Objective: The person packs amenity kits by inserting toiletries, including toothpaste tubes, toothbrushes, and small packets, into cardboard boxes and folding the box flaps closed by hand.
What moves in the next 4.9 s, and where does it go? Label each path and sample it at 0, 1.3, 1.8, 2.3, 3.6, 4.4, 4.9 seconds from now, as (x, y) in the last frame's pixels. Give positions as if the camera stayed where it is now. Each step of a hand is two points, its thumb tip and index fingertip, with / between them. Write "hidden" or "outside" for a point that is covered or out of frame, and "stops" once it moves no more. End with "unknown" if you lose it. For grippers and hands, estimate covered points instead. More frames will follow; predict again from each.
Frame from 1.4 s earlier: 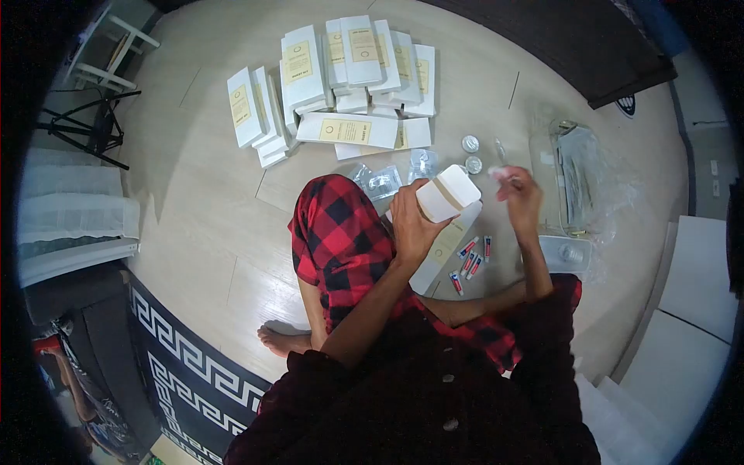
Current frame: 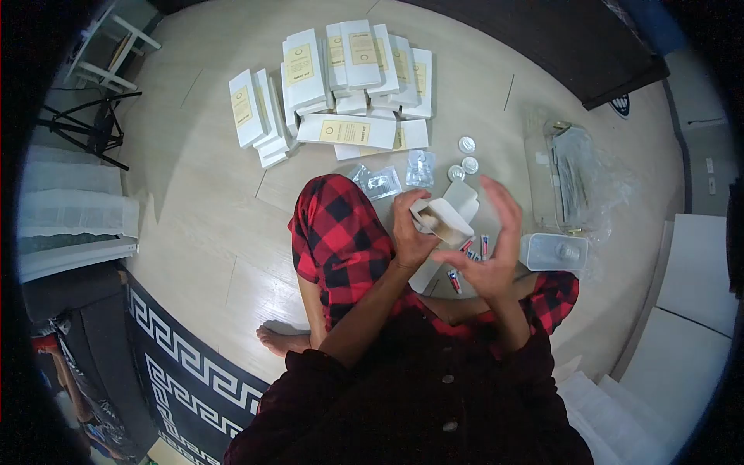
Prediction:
white cardboard box with yellow label: (443, 221) (435, 226) (433, 228) (432, 230) (500, 250) (479, 291) (475, 296)
small red and white toothpaste tube: (485, 246) (453, 241) hidden hidden hidden hidden hidden
left hand: (450, 225)/(420, 192) (457, 226)/(423, 194) (456, 220)/(414, 191) (455, 221)/(412, 192) (504, 270)/(490, 230) (492, 273)/(497, 251) (489, 275)/(491, 258)
right hand: (455, 227)/(483, 193) (451, 259)/(456, 254) (453, 151)/(455, 145) (424, 180)/(427, 152) (531, 274)/(539, 260) (509, 271)/(507, 263) (503, 275)/(508, 262)

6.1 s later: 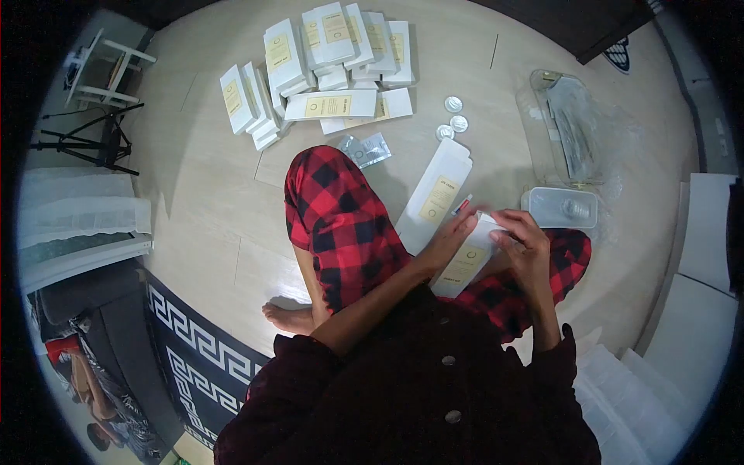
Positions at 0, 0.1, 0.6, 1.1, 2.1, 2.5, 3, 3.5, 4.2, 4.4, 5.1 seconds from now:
white cardboard box with yellow label: (467, 256) (468, 257) (478, 233) (289, 67) (305, 31) stops
white cardboard box with yellow label: (435, 198) (435, 198) (435, 198) (435, 198) (436, 191) (463, 180) (483, 181) (464, 133) (480, 232) (480, 232) (488, 227)
left hand: (473, 214)/(483, 210) (482, 225)/(482, 207) (465, 247)/(466, 229) (294, 84)/(289, 83) (449, 231)/(427, 192) (467, 212)/(435, 155) (487, 213)/(458, 164) (436, 127)/(440, 139) (472, 209)/(476, 204) (478, 210)/(469, 179) (496, 253)/(474, 192)
right hand: (495, 235)/(495, 218) (497, 235)/(497, 218) (506, 207)/(509, 196) (506, 162)/(505, 149) (446, 178)/(459, 159) (472, 153)/(480, 142) (492, 180)/(488, 170) (476, 175)/(470, 166) (505, 202)/(515, 178) (505, 204)/(508, 185) (507, 220)/(505, 208)

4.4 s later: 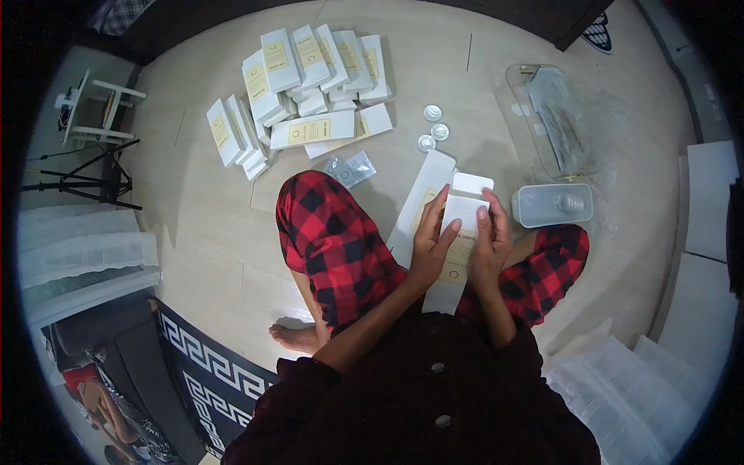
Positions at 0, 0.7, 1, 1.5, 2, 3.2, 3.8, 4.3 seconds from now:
white cardboard box with yellow label: (458, 244) (465, 238) (466, 242) (462, 242) (454, 239) (388, 192) (364, 176) (361, 170)
small round white soap: (427, 143) (427, 143) (427, 143) (427, 143) (427, 143) (427, 143) (427, 143) (398, 138)
left hand: (458, 221)/(447, 190) (483, 260)/(453, 202) (487, 266)/(452, 207) (485, 263)/(450, 206) (480, 260)/(444, 204) (418, 203)/(375, 167) (413, 194)/(351, 160) (410, 196)/(363, 161)
right hand: (485, 211)/(487, 191) (488, 228)/(485, 216) (481, 219)/(478, 206) (466, 227)/(464, 213) (462, 225)/(460, 211) (465, 229)/(473, 214) (414, 134)/(421, 119) (388, 141)/(397, 123)

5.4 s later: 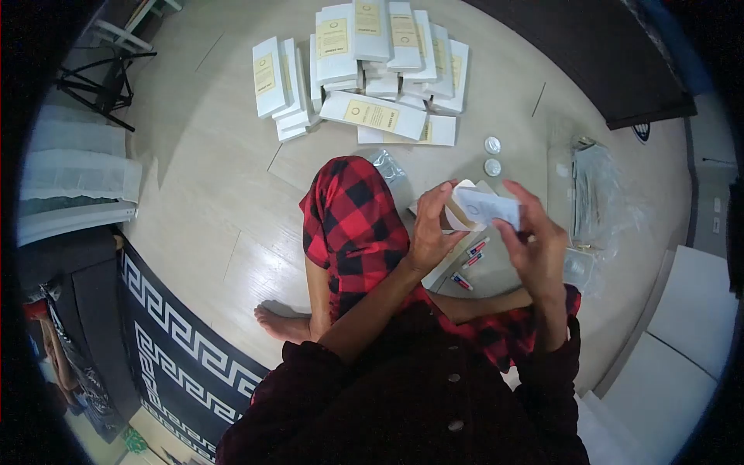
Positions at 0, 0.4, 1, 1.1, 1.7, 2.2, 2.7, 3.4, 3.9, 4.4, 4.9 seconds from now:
white cardboard box with yellow label: (460, 210) (468, 220) (460, 210) (459, 210) (455, 207) (458, 209) (514, 229) (533, 253) (548, 260) (603, 270) (646, 266)
small silvery sachet: (488, 208) (474, 220) hidden hidden hidden hidden hidden hidden hidden hidden hidden
clear plastic bag: (604, 198) (604, 198) (604, 198) (600, 198) (594, 199) (631, 192) (554, 245) (569, 257) (632, 263) (671, 320) (675, 329)
left hand: (470, 228)/(449, 185) (472, 236)/(461, 196) (471, 222)/(445, 186) (470, 224)/(446, 189) (464, 221)/(441, 186) (464, 226)/(441, 186) (507, 268)/(524, 202) (529, 305)/(552, 205) (539, 299)/(581, 238) (579, 322)/(636, 242) (626, 333)/(675, 214)
right hand: (499, 225)/(511, 188) (493, 229)/(491, 221) (604, 170)/(618, 162) (602, 192)/(611, 185) (568, 186)/(565, 185) (610, 196)/(605, 192) (556, 235)/(547, 221) (540, 266)/(553, 224) (629, 265)/(644, 241) (656, 293)/(670, 267) (654, 270)/(653, 269)

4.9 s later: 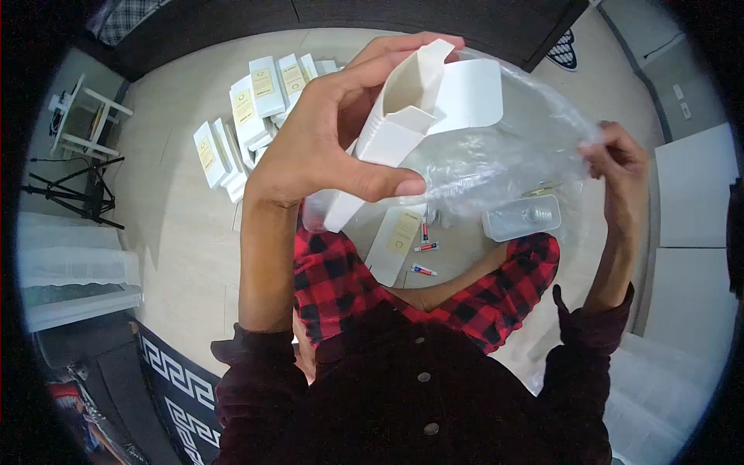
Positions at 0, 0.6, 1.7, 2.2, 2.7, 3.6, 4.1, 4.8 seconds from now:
white cardboard box with yellow label: (398, 122) (423, 113) (317, 215) (371, 216) (375, 218) (410, 207) (423, 259) (435, 265)
clear plastic bag: (494, 145) (544, 133) (526, 144) (514, 143) stops
plastic-wrapped toothbrush: hidden hidden hidden (432, 193) (446, 202) hidden hidden hidden
left hand: (419, 195)/(442, 61) (440, 187)/(462, 40) (343, 221)/(298, 189) (396, 228)/(353, 187) (400, 224)/(357, 182) (434, 230)/(386, 187) (412, 241)/(401, 217) (425, 230)/(429, 225)
right hand: (564, 150)/(565, 151) (598, 102)/(592, 98) (521, 186)/(525, 173) (430, 189)/(435, 182) (504, 231)/(487, 186) (413, 219)/(425, 179) (437, 224)/(436, 211) (449, 230)/(450, 234)

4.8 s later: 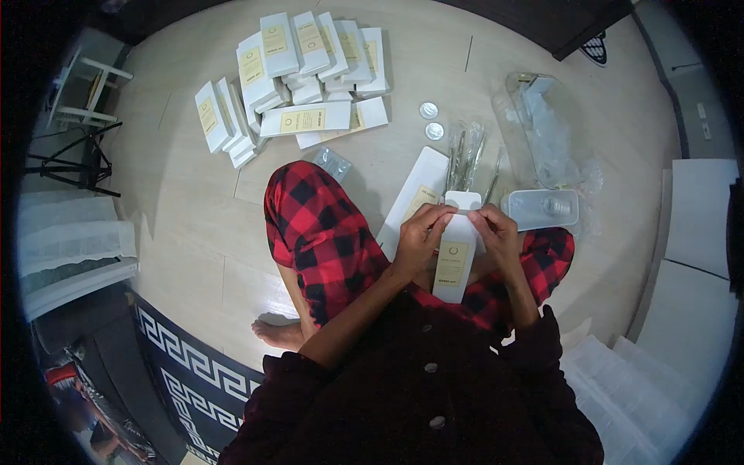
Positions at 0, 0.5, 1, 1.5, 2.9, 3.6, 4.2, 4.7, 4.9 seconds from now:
white cardboard box with yellow label: (455, 253) (452, 251) (455, 257) (455, 257) (452, 259) (449, 259) (393, 173) (308, 110) (306, 109)
left hand: (449, 216)/(453, 210) (445, 214)/(448, 197) (437, 209)/(472, 218) (440, 213)/(475, 231) (437, 204)/(461, 211) (439, 210)/(466, 220) (336, 148)/(331, 138) (323, 133)/(320, 110) (344, 131)/(347, 107)
right hand: (472, 216)/(472, 220) (480, 211)/(481, 196) (467, 219)/(466, 212) (464, 211)/(458, 208) (449, 214)/(445, 213) (463, 232)/(459, 217) (467, 197)/(473, 172) (465, 224)/(467, 213) (426, 220)/(431, 204)

